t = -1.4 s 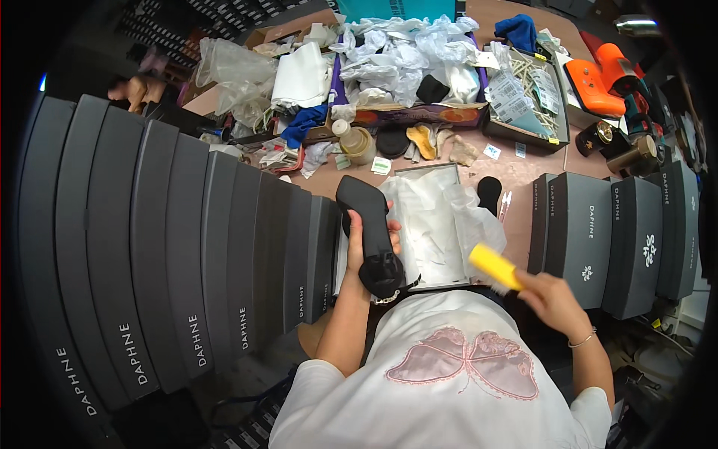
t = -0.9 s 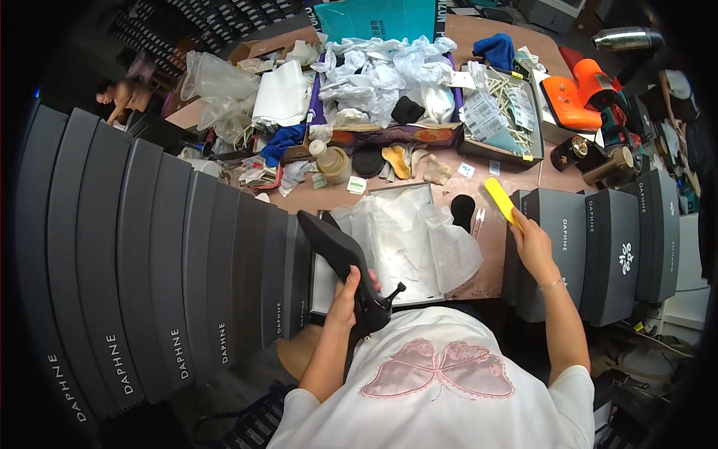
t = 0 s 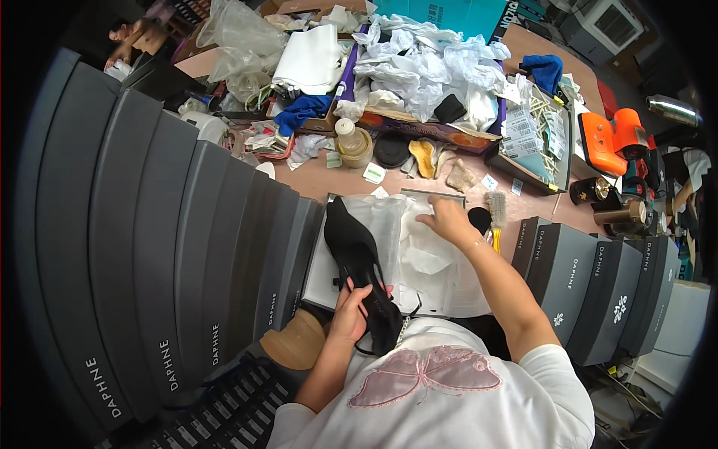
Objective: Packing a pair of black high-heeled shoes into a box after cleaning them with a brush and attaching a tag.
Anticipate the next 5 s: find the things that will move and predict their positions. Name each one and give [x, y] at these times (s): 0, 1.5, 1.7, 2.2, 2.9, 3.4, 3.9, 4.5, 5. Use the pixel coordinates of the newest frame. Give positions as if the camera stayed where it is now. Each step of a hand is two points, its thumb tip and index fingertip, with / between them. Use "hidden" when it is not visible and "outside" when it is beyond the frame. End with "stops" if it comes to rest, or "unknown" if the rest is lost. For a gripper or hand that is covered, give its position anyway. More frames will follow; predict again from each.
black high-heeled shoe: [362, 269] [398, 273] [399, 274] [379, 280] [375, 280] [389, 282] [354, 269] [359, 267] [352, 269]
white toe insert: hidden [391, 267] [402, 267] [377, 278] [371, 260] [389, 264] [347, 257] [350, 249] [340, 254]
large white tissue sheet: hidden hidden hidden hidden hidden hidden [442, 258] [446, 244] [511, 238]
translucent white wrapping sheet: [415, 241] [446, 272] [446, 272] [446, 272] [446, 272] [446, 272] [421, 260] [423, 258] [431, 249]
left hand: [367, 286]/[372, 274] [369, 281]/[396, 268] [372, 281]/[401, 272] [362, 287]/[388, 277] [378, 291]/[378, 290] [379, 284]/[390, 282] [345, 280]/[360, 286] [348, 272]/[363, 279] [338, 277]/[353, 283]
right hand: [415, 230]/[427, 218] [399, 284]/[397, 272] [403, 266]/[411, 254] [390, 298]/[387, 287] [414, 257]/[417, 243] [403, 269]/[392, 258] [424, 278]/[422, 262] [430, 280]/[424, 253] [502, 239]/[495, 227]

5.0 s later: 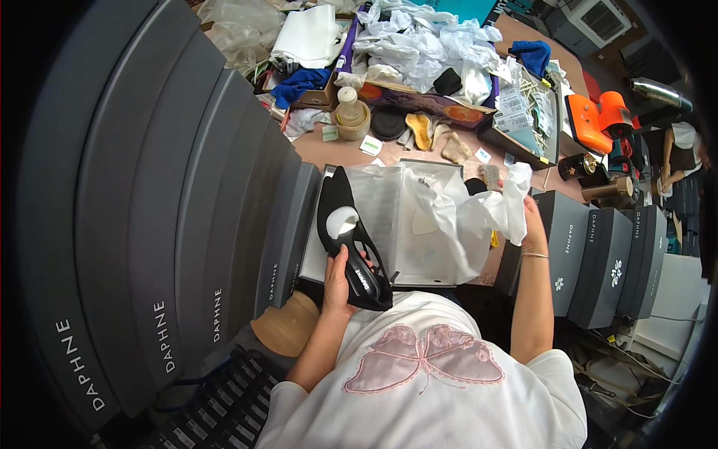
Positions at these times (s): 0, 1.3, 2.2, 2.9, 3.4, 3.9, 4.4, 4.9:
black high-heeled shoe: [351, 241] [388, 233] [421, 233] [435, 237] stops
white toe insert: [342, 221] [379, 211] [422, 222] hidden hidden hidden hidden hidden
large white tissue sheet: [507, 204] [503, 190] [509, 189] stops
crumpled white tissue paper: hidden hidden hidden [404, 65] [436, 55] [436, 189] [413, 216] [449, 223]
translucent white wrapping sheet: [432, 216] [425, 196] stops
left hand: [341, 245]/[356, 251] [379, 237]/[385, 240] [425, 239]/[427, 246] [423, 170]/[408, 147] [430, 141]/[409, 119] [421, 183]/[420, 170] [371, 247]/[381, 231] [359, 312]/[360, 302]
right hand: [501, 203]/[492, 192] [507, 174]/[508, 146] [446, 77]/[447, 76] [412, 79]/[409, 56] [463, 94]/[462, 77] [438, 190]/[430, 175] [467, 182]/[456, 177] [499, 185]/[488, 178]

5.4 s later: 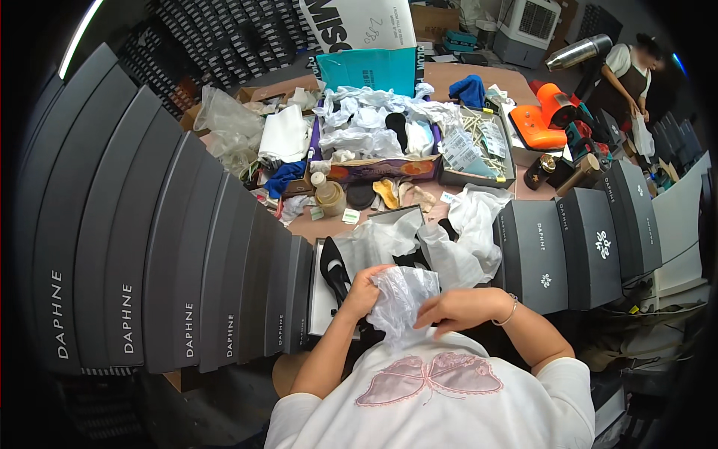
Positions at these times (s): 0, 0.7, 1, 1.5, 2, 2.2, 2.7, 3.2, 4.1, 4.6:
black high-heeled shoe: [416, 277] [416, 277] [416, 277] [416, 277] [416, 277] [416, 277] [416, 277] [416, 277] [404, 290] [415, 290]
crumpled white tissue paper: [402, 301] [406, 289] [399, 302] [405, 317] [398, 307] [400, 308] [387, 304] [440, 293] [403, 277] [412, 273]
left hand: [391, 283]/[398, 274] [395, 293]/[397, 291] [395, 299]/[403, 291] [389, 312]/[395, 301] [390, 308]/[397, 300] [390, 308]/[393, 296] [385, 306]/[377, 293] [399, 272]/[394, 273] [416, 310]/[409, 300] [418, 319]/[412, 298]
right hand: [435, 329]/[418, 314] [418, 273]/[418, 262] [409, 292]/[408, 286] [409, 318]/[400, 306] [411, 307]/[408, 294] [412, 300]/[406, 289] [397, 317]/[396, 286] [438, 299]/[435, 283] [408, 287]/[406, 270] [413, 264]/[414, 229]

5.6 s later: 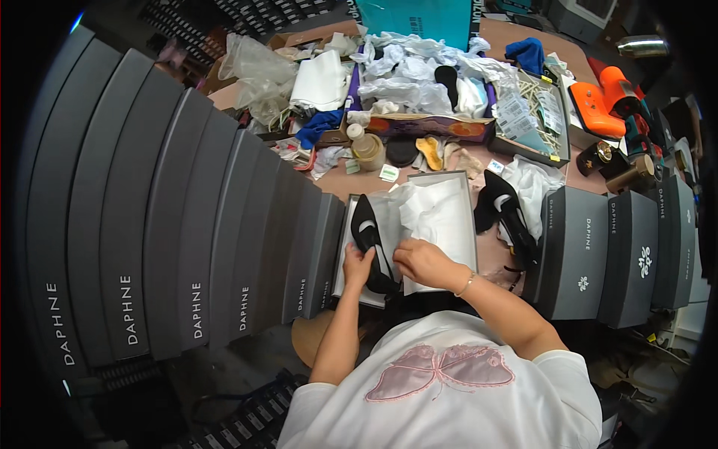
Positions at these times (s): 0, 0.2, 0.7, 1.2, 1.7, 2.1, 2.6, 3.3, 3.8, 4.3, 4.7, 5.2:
black high-heeled shoe: [371, 245] [369, 248] [398, 275] [416, 262] [412, 260] [367, 246] stops
white toe insert: hidden hidden hidden [420, 261] [407, 237] [364, 229] hidden hidden hidden [360, 232] stops
crumpled white tissue paper: hidden hidden hidden hidden hidden [498, 70] [526, 96] [465, 134] [416, 161] [412, 196] [436, 262] [367, 101]
left hand: [370, 249]/[353, 242] [367, 255]/[365, 248] [383, 273]/[410, 273] [398, 263]/[422, 255] [397, 263]/[418, 257] [367, 256]/[374, 250] [386, 230]/[379, 217] [440, 143]/[434, 140] [339, 160]/[338, 159] [401, 193]/[394, 177] [427, 285]/[430, 264] [382, 137]/[358, 122]
right hand: [409, 263]/[409, 254] [426, 255]/[429, 256] [440, 241]/[443, 233] [432, 274]/[430, 257] [409, 253]/[408, 246] [493, 160]/[493, 154] [537, 104]/[540, 103] [476, 160]/[480, 135] [508, 214]/[497, 206] [425, 204]/[420, 199] [425, 100]/[422, 98] [439, 45]/[437, 42]

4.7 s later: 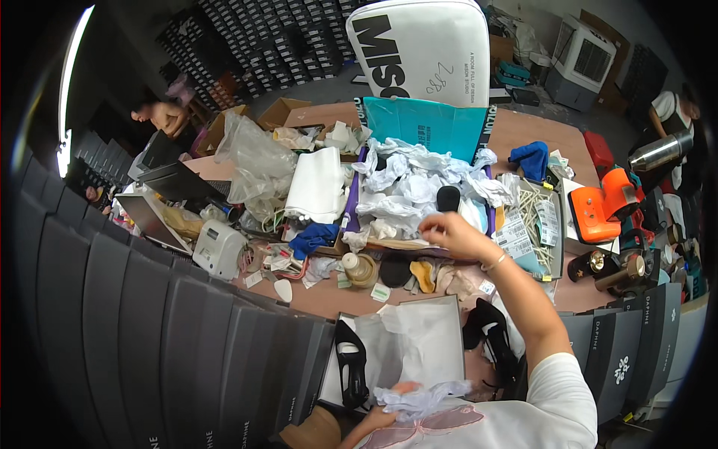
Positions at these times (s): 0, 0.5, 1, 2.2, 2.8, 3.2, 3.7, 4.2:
crumpled white tissue paper: [420, 400] [367, 250] hidden hidden hidden hidden hidden hidden
crumpled white tissue paper: hidden [410, 132] [465, 228] [412, 377] [412, 396] [410, 401] [425, 405] [401, 411]
left hand: [410, 403]/[413, 384] [378, 279]/[355, 257] [379, 223]/[373, 223] [393, 381]/[399, 370] [395, 395]/[401, 388] [391, 379]/[417, 375] [420, 411]/[423, 391] [401, 409]/[407, 387]
right hand: [426, 237]/[423, 231] [446, 162]/[444, 157] [491, 267]/[489, 260] [429, 362]/[429, 354] [450, 380]/[455, 366] [425, 421]/[421, 417] [436, 404]/[436, 390] [424, 422]/[407, 410]

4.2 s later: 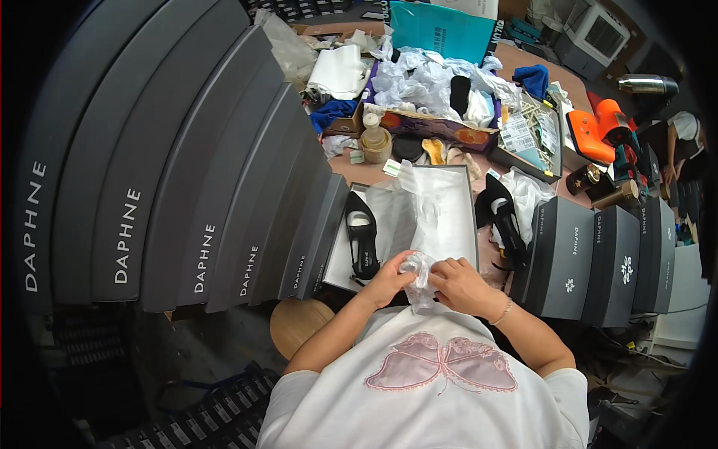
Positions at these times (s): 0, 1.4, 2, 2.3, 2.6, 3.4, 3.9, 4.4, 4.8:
black high-heeled shoe: [361, 235] [361, 235] [361, 235] [363, 234] [380, 244] [411, 256] [380, 239] [450, 249] [465, 260]
white toe insert: [358, 220] [358, 220] [358, 220] [360, 220] [375, 219] hidden hidden hidden hidden
crumpled white tissue paper: [418, 278] [421, 305] [412, 286] [408, 280] [384, 234] [409, 233] [381, 206] [432, 218] [454, 233]
left hand: [418, 276]/[423, 255] [413, 291]/[426, 287] [366, 265]/[362, 254] [372, 239]/[365, 238] [386, 265]/[386, 248] [415, 289]/[404, 255] [373, 240]/[395, 239] [426, 284]/[442, 283] [452, 312]/[453, 286]
right hand: [442, 293]/[426, 272] [428, 306]/[421, 277] [424, 296]/[408, 277] [414, 288]/[414, 267] [393, 248]/[392, 228] [406, 243]/[415, 191] [415, 229]/[432, 180] [474, 264]/[465, 253] [478, 306]/[477, 281]

